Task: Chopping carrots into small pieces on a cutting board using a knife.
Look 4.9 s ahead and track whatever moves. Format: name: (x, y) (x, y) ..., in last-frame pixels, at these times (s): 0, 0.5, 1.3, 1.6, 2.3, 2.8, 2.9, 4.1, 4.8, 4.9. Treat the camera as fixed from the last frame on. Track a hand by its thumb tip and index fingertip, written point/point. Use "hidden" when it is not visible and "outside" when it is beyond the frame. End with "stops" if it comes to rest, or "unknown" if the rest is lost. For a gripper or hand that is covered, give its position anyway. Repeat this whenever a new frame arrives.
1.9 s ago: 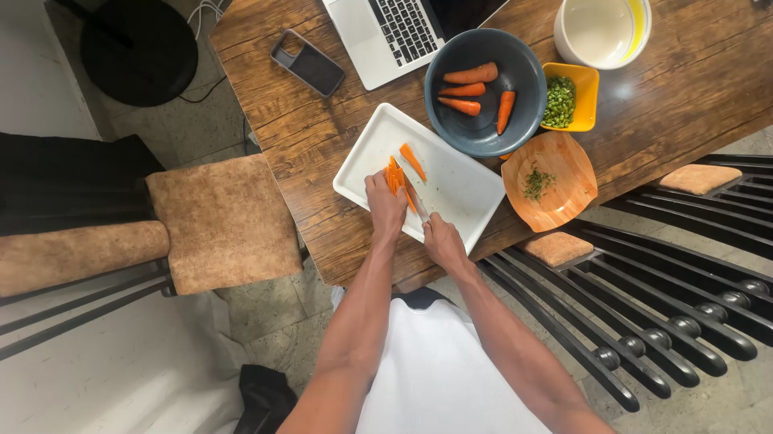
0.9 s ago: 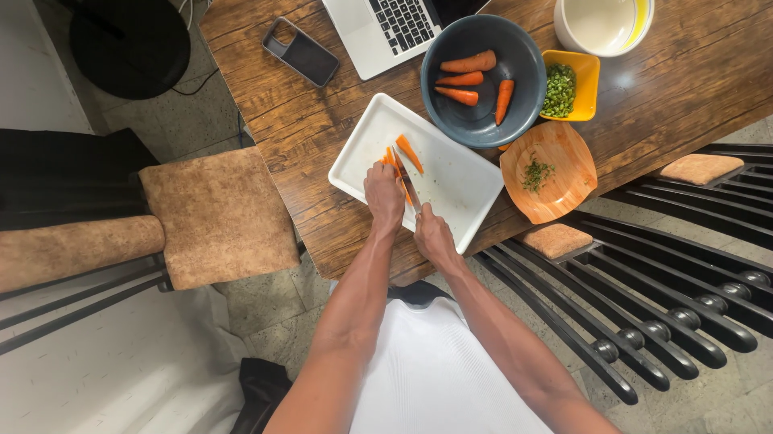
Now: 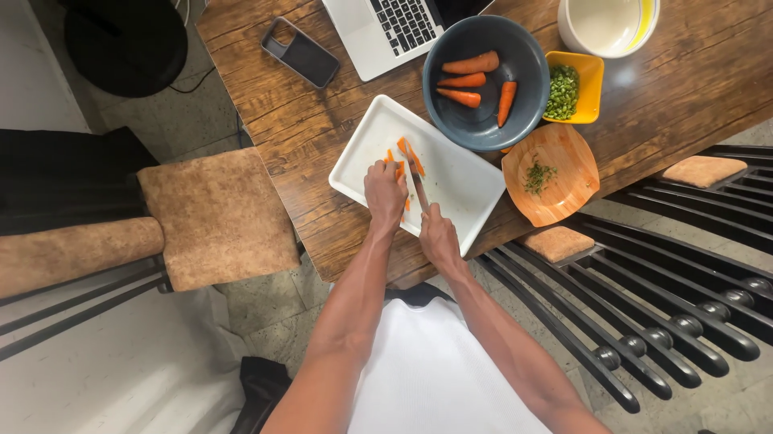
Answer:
kitchen knife: (420, 190) (420, 195) (421, 200) (423, 198) (434, 208) (431, 188) (428, 182) (426, 169) stops
left hand: (404, 177)/(399, 168) (401, 174)/(399, 172) (399, 178)/(398, 173) (399, 177)/(397, 172) (402, 172)/(399, 172) (395, 143)/(395, 135) (395, 139)/(394, 131) (405, 130)/(409, 128) (413, 131)/(413, 131) (415, 126)/(413, 127)
right hand: (425, 214)/(431, 217) (431, 215)/(437, 216) (433, 223)/(440, 226) (437, 217)/(443, 218) (445, 230)/(453, 236) (439, 210)/(445, 214) (436, 202)/(443, 204) (427, 197)/(429, 190) (423, 196)/(427, 195) (421, 190)/(427, 193)

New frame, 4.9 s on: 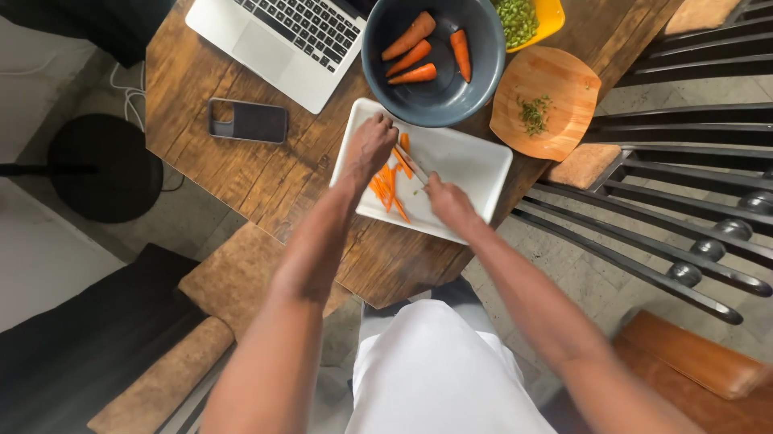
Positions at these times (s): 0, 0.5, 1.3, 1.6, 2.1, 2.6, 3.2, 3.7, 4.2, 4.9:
kitchen knife: (418, 171) (429, 172) (455, 178) (454, 163) (458, 169) (453, 164) (444, 167) (434, 169) stops
white cutting board: (422, 172) (428, 172) (440, 170) stops
tapered carrot slice: (402, 153) (409, 165) (411, 150) (411, 150) (423, 158) (423, 161) (422, 165) (417, 166) stops
left hand: (391, 133)/(389, 134) (398, 168)/(402, 155) (389, 139)/(393, 129) (396, 143)/(389, 143) (402, 160)/(406, 160) (408, 158)/(414, 150) (408, 157)/(405, 146) (391, 151)/(399, 144) stops
right hand: (426, 188)/(434, 187) (452, 183)/(449, 180) (472, 197)/(479, 199) (469, 175)/(476, 178) (476, 185)/(483, 187) (470, 179)/(476, 184) (460, 183)/(469, 186) (449, 181)/(458, 183) (449, 180)/(454, 181) (452, 185)/(452, 182)

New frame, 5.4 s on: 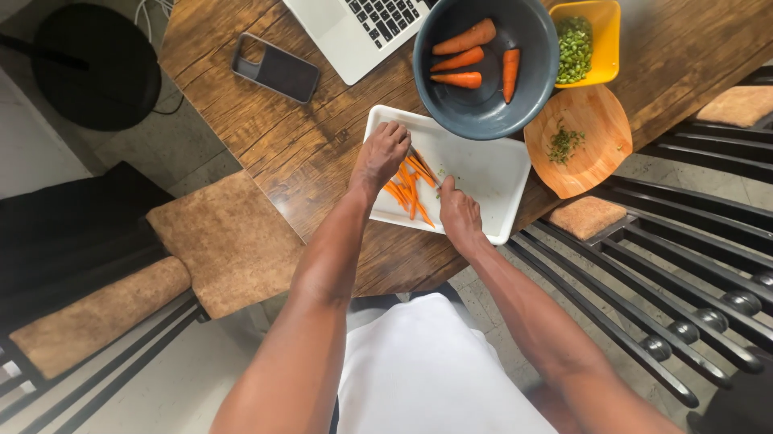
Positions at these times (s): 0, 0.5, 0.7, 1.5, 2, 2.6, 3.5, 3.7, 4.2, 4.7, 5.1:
kitchen knife: (432, 177) (436, 176) (437, 179) (464, 211) (489, 208) (461, 187) (468, 186) (467, 179) (468, 184) (461, 179) (461, 176)
bunch of thin carrot sticks: (407, 190) (407, 190) (407, 190) (428, 207) (419, 203) stops
tapered carrot slice: (419, 166) (420, 164) (431, 169) (431, 169) (453, 170) (441, 169) (441, 169) (438, 173) (443, 169) (444, 165) (444, 162)
left hand: (399, 145)/(404, 139) (397, 149)/(399, 145) (414, 160)/(404, 154) (425, 178)/(421, 178) (444, 169)/(447, 154) (419, 163)/(419, 148) (421, 164)/(420, 145) (421, 172)/(419, 156) (423, 155)/(436, 147) (423, 144)/(429, 148) (423, 143)/(427, 147)
right hand: (445, 193)/(449, 194) (450, 191)/(449, 186) (454, 197)/(455, 188) (477, 232)/(485, 232) (499, 232)/(511, 239) (474, 207)/(480, 209) (478, 201)/(484, 204) (481, 200)/(488, 204) (481, 202)/(486, 206) (469, 194)/(475, 199) (468, 193)/(475, 197)

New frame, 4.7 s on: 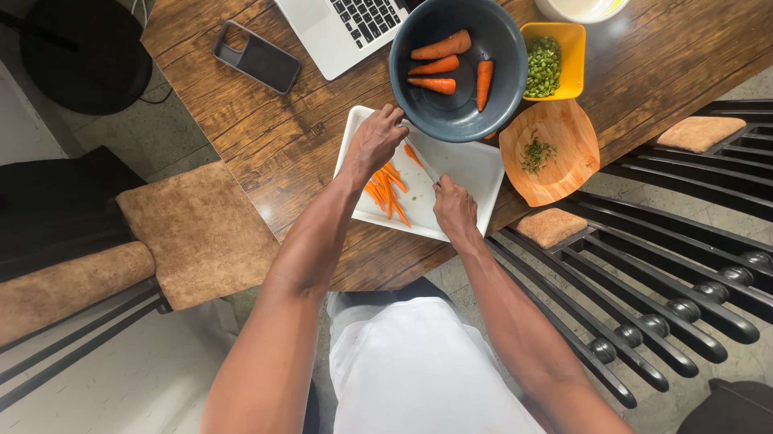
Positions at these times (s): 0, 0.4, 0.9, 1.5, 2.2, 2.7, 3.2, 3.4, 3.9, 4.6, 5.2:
kitchen knife: (429, 171) (429, 169) (427, 172) (427, 169) (432, 189) (437, 207) (429, 200) (412, 203) (428, 202) (424, 214) (411, 224)
tapered carrot slice: (413, 156) (413, 153) (411, 153) (404, 166) (407, 171) (410, 175) (397, 171) stops
left hand: (393, 133)/(400, 139) (394, 134)/(398, 138) (388, 141)/(395, 136) (383, 161)/(394, 136) (396, 172)/(400, 166) (391, 173)/(397, 170) (373, 204)/(367, 205) (378, 200)/(367, 198) (377, 169)/(377, 171) (384, 163)/(376, 159) (354, 201)/(353, 198)
right hand: (436, 186)/(442, 191) (436, 186)/(442, 190) (433, 185)/(440, 191) (435, 184)/(444, 186) (442, 206)/(450, 207) (454, 231)/(461, 236) (442, 222)/(453, 227) (428, 222)/(437, 226) (440, 223)/(449, 231) (439, 237)/(449, 246) (430, 235)/(439, 236)

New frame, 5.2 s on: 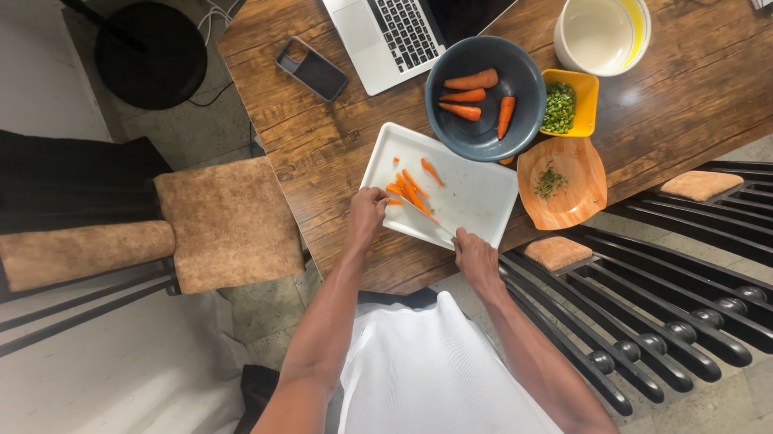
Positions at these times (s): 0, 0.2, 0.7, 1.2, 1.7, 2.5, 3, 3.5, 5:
kitchen knife: (437, 227) (437, 212) (431, 216) (426, 213) (426, 213) (425, 208) (427, 203) (444, 203) (460, 192)
bunch of thin carrot sticks: (411, 192) (412, 182) (419, 173) stops
left hand: (386, 198)/(384, 196) (391, 202)/(392, 199) (392, 193)/(388, 181) (387, 188)/(401, 183) (389, 188)/(401, 186) (389, 189)/(393, 187) (399, 196)/(398, 196) (408, 179)/(407, 186) (407, 181)/(409, 191)
right hand: (454, 240)/(463, 242) (453, 229)/(462, 232) (443, 234)/(452, 239) (437, 229)/(442, 229) (436, 229)/(440, 229) (439, 218)/(439, 218) (449, 221)/(443, 212) (455, 223)/(461, 226) (467, 206)/(470, 210)

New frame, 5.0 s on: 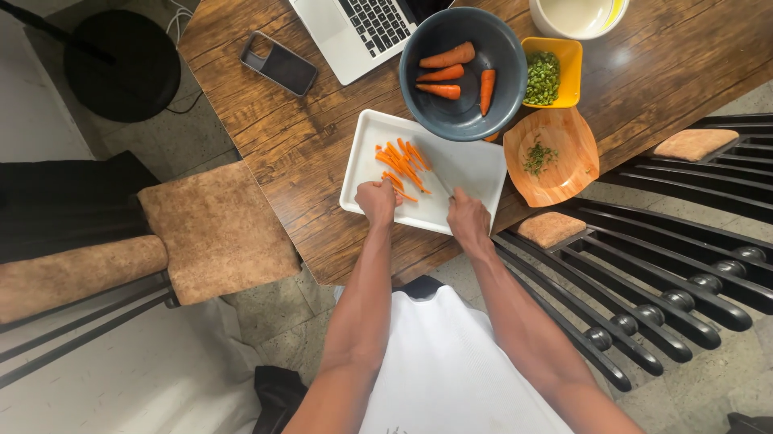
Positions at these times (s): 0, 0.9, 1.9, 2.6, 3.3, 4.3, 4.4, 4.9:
kitchen knife: (443, 184) (448, 188) (439, 204) (436, 191) (456, 203) (450, 201) (447, 200) (434, 195)
left hand: (388, 178)/(392, 188) (378, 164)/(377, 155) (368, 194)/(373, 186) (391, 181)/(382, 181) (408, 164)/(388, 158) (409, 195)/(412, 159) (411, 196)/(410, 155) (403, 187)/(415, 157)
right hand: (452, 198)/(455, 201) (462, 210)/(468, 218) (450, 223)/(456, 229) (451, 210)/(455, 212) (468, 224)/(472, 230) (453, 227)/(457, 233) (451, 226)/(453, 230) (436, 225)/(438, 229)

